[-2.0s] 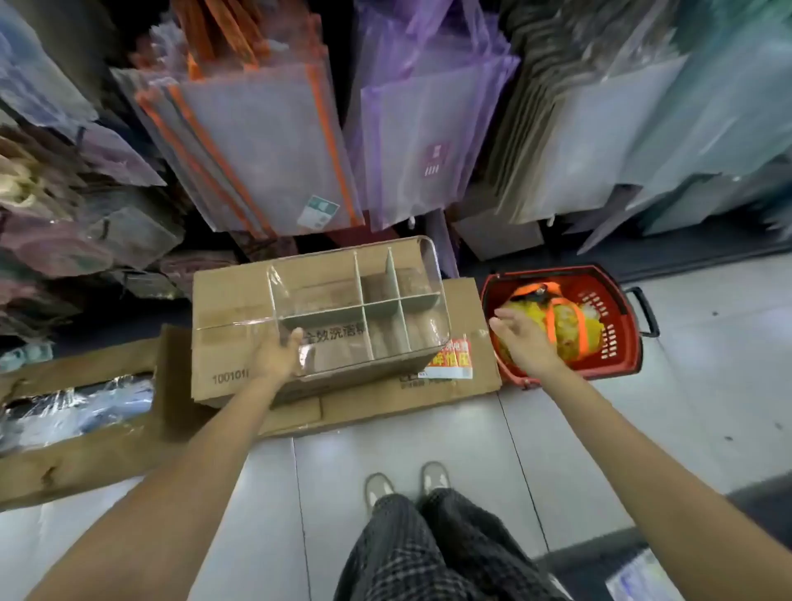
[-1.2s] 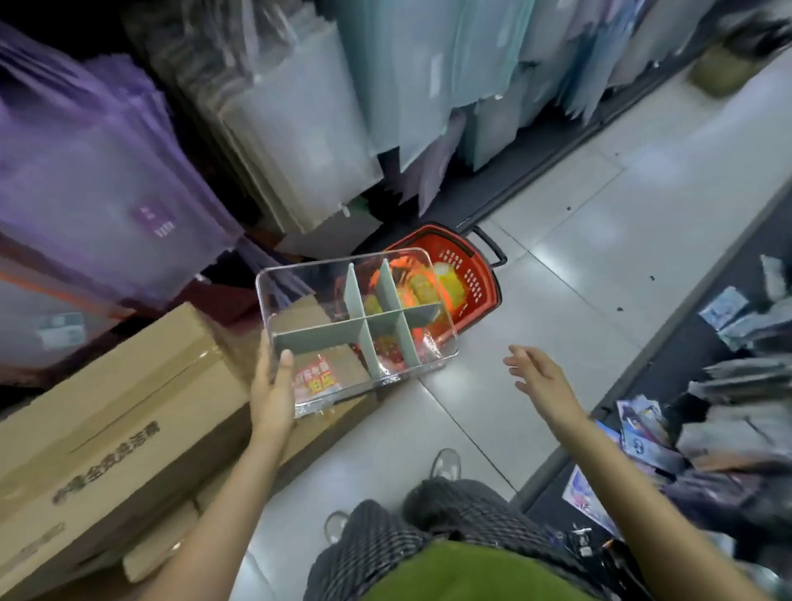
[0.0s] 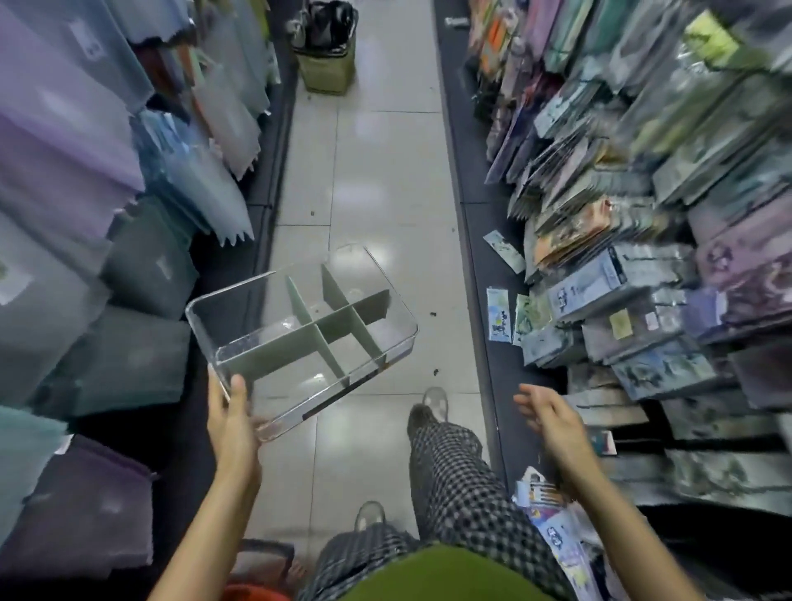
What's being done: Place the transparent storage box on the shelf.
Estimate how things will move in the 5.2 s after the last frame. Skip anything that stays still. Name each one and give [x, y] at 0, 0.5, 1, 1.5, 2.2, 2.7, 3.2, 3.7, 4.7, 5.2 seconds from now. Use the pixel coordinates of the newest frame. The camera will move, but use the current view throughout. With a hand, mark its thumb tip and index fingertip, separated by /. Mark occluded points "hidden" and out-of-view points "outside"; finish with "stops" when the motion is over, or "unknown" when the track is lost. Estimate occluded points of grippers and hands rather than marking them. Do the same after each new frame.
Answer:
transparent storage box with dividers: [303, 337] [360, 139] [360, 11] outside outside outside outside outside outside outside
left hand: [238, 377]/[218, 355] [321, 132]/[305, 120] outside outside outside outside outside outside outside outside
right hand: [531, 390]/[515, 389] [511, 128]/[505, 130] outside outside outside outside outside outside outside outside

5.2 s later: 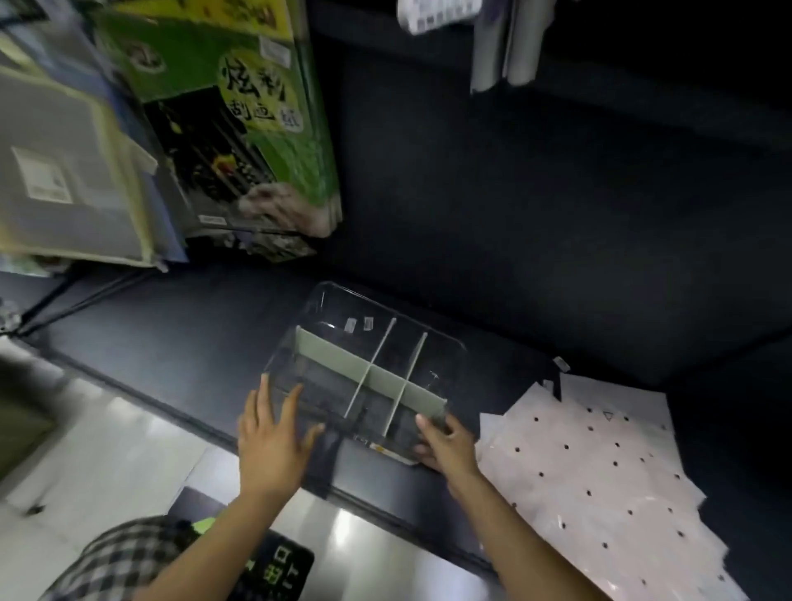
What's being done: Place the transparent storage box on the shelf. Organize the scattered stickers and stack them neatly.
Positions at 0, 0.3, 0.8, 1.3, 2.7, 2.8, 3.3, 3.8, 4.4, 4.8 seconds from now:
transparent storage box with dividers: [365, 372] [356, 366] [344, 361] stops
pile of pink dotted plastic bags: [600, 489] [600, 489] [613, 518] [692, 534] [712, 549] [712, 549] [712, 549] outside outside outside
large dotted plastic bag: hidden hidden hidden hidden [557, 575] [532, 539] [490, 486] [489, 479] [489, 479] hidden
large dotted plastic bag: hidden hidden hidden hidden hidden hidden hidden [660, 510] [557, 534] [496, 489]
small dotted plastic bag: hidden hidden hidden hidden hidden hidden hidden [652, 535] [652, 535] [630, 525]
left hand: [322, 421]/[300, 383] [348, 433]/[336, 405] [391, 481]/[396, 433] [453, 513]/[464, 471] [526, 525]/[517, 458] [484, 486]/[482, 427] [502, 524]/[488, 467] [502, 520]/[493, 460] [528, 469]/[520, 469] [438, 486]/[441, 450]
right hand: [413, 420]/[420, 420] [401, 405]/[418, 397] [517, 530]/[499, 493] [644, 544]/[649, 511] [542, 486]/[521, 473] [549, 492]/[541, 468] [566, 529]/[571, 487] [651, 530]/[646, 495] [545, 564]/[534, 549] [561, 529]/[569, 494]

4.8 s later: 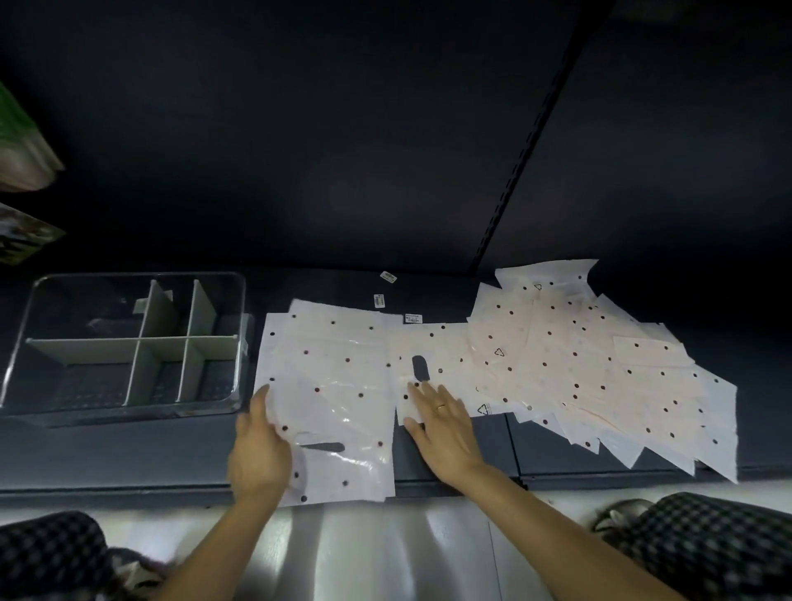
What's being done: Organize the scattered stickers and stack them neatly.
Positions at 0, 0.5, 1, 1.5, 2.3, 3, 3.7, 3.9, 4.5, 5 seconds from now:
large dotted plastic bag: [334, 403] [313, 397] [314, 397] [314, 397] [314, 397] [314, 397] hidden hidden hidden hidden
small dotted plastic bag: [445, 369] [444, 369] [440, 410] [441, 413] [448, 409] [448, 409] hidden hidden hidden hidden
large dotted plastic bag: hidden hidden hidden hidden [603, 395] [458, 404] [328, 393] [317, 415] [319, 413] [321, 401]
small dotted plastic bag: hidden hidden hidden hidden hidden [538, 384] [443, 420] [439, 426] [448, 425] [446, 409]
left hand: [269, 426]/[265, 387] [353, 442]/[352, 405] [393, 430]/[383, 398] [420, 462]/[409, 443] [445, 437]/[434, 400] [400, 399]/[389, 370] [378, 451]/[362, 400] [346, 462]/[336, 407] [353, 420]/[334, 369] [349, 399]/[341, 357]
right hand: [409, 415]/[412, 382] [416, 413]/[412, 379] [425, 416]/[427, 386] [425, 402]/[417, 378] [535, 367]/[531, 368] [509, 413]/[508, 405] [425, 416]/[424, 394] [427, 425]/[425, 400] [479, 387]/[483, 362] [558, 385]/[557, 381]

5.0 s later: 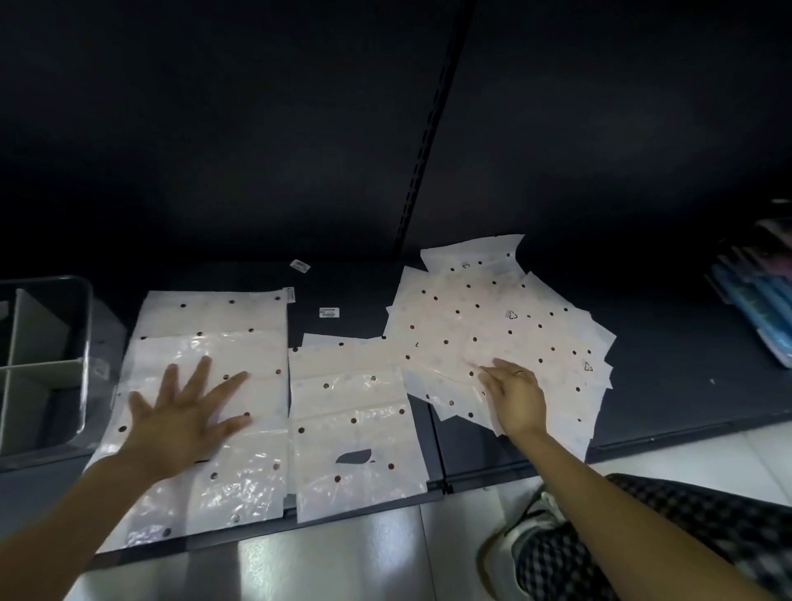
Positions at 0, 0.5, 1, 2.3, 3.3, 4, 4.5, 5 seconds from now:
small dotted plastic bag: [464, 372] [370, 431] [353, 428] [365, 425] stops
large dotted plastic bag: hidden hidden [504, 367] [220, 421] hidden hidden hidden hidden
large dotted plastic bag: hidden hidden hidden [512, 365] [245, 425] [207, 423] hidden hidden
large dotted plastic bag: hidden hidden hidden hidden [508, 364] [462, 373] [269, 425] [218, 422]
left hand: [242, 419]/[237, 367] [354, 469]/[338, 395] [306, 432]/[300, 375] [199, 400]/[181, 352] [189, 392]/[163, 334] [336, 411]/[334, 362] [219, 383]/[195, 343] [167, 413]/[178, 369]
right hand: [485, 373]/[485, 367] [380, 364]/[378, 384] [457, 375]/[473, 348] [492, 368]/[494, 357] [463, 370]/[477, 345] [434, 329]/[430, 339] [447, 365]/[460, 344] [515, 362]/[509, 359]

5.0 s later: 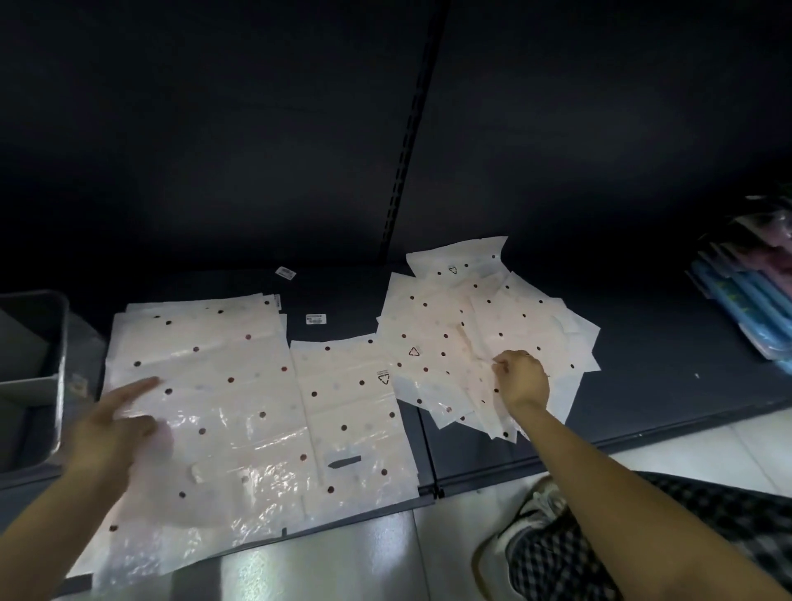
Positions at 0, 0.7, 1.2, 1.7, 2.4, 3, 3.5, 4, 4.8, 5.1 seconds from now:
large dotted plastic bag: [204, 434] [189, 437] [177, 435] [177, 435] [177, 435] [177, 435] [177, 435] [177, 435] hidden hidden
small dotted plastic bag: [510, 344] [414, 409] [365, 426] [347, 430] [348, 438] hidden hidden hidden hidden hidden
small dotted plastic bag: hidden hidden hidden [479, 373] [461, 371] [350, 441] [354, 435] [332, 461] stops
large dotted plastic bag: hidden hidden hidden hidden hidden hidden [508, 364] [367, 371] [230, 471] [230, 477]
left hand: [151, 427]/[161, 381] [208, 464]/[214, 411] [331, 478]/[332, 444] [327, 471]/[311, 482] [324, 465]/[330, 426] [321, 425]/[328, 446] [300, 451]/[306, 447] [273, 350]/[296, 370] [154, 416]/[159, 455] [164, 438]/[183, 430]
right hand: [503, 363]/[498, 360] [381, 355]/[377, 352] [425, 359]/[438, 338] [486, 372]/[484, 374] [449, 371]/[448, 372] [391, 463]/[385, 459] [499, 394]/[492, 390] [330, 415]/[303, 402] [443, 390]/[442, 380] [435, 385]/[450, 359]

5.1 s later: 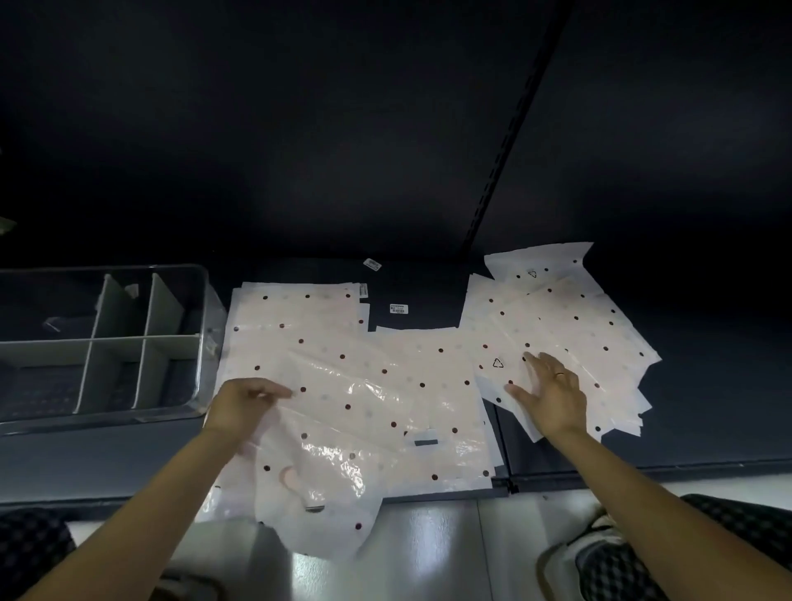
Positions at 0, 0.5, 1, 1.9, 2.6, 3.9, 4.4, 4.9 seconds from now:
large dotted plastic bag: [324, 440] [299, 401] [290, 414] hidden hidden hidden hidden hidden
large dotted plastic bag: hidden [531, 358] [408, 323] [291, 397] [286, 394] [286, 394] [286, 394] hidden
small dotted plastic bag: hidden hidden hidden [582, 380] [575, 363] [456, 404] [479, 424] [479, 424]
large dotted plastic bag: hidden hidden hidden hidden hidden [546, 333] [480, 382] [295, 404]
left hand: [271, 398]/[286, 394] [277, 398]/[278, 372] [309, 342]/[306, 346] [329, 427]/[315, 381] [393, 408]/[387, 390] [433, 397]/[429, 353] [462, 359]/[420, 336] [264, 380]/[233, 326]
right hand: [511, 383]/[526, 360] [530, 370]/[523, 370] [403, 346]/[398, 344] [585, 388]/[582, 389] [563, 355]/[555, 357] [602, 342]/[595, 345] [481, 358]/[485, 371] [577, 394]/[578, 399]

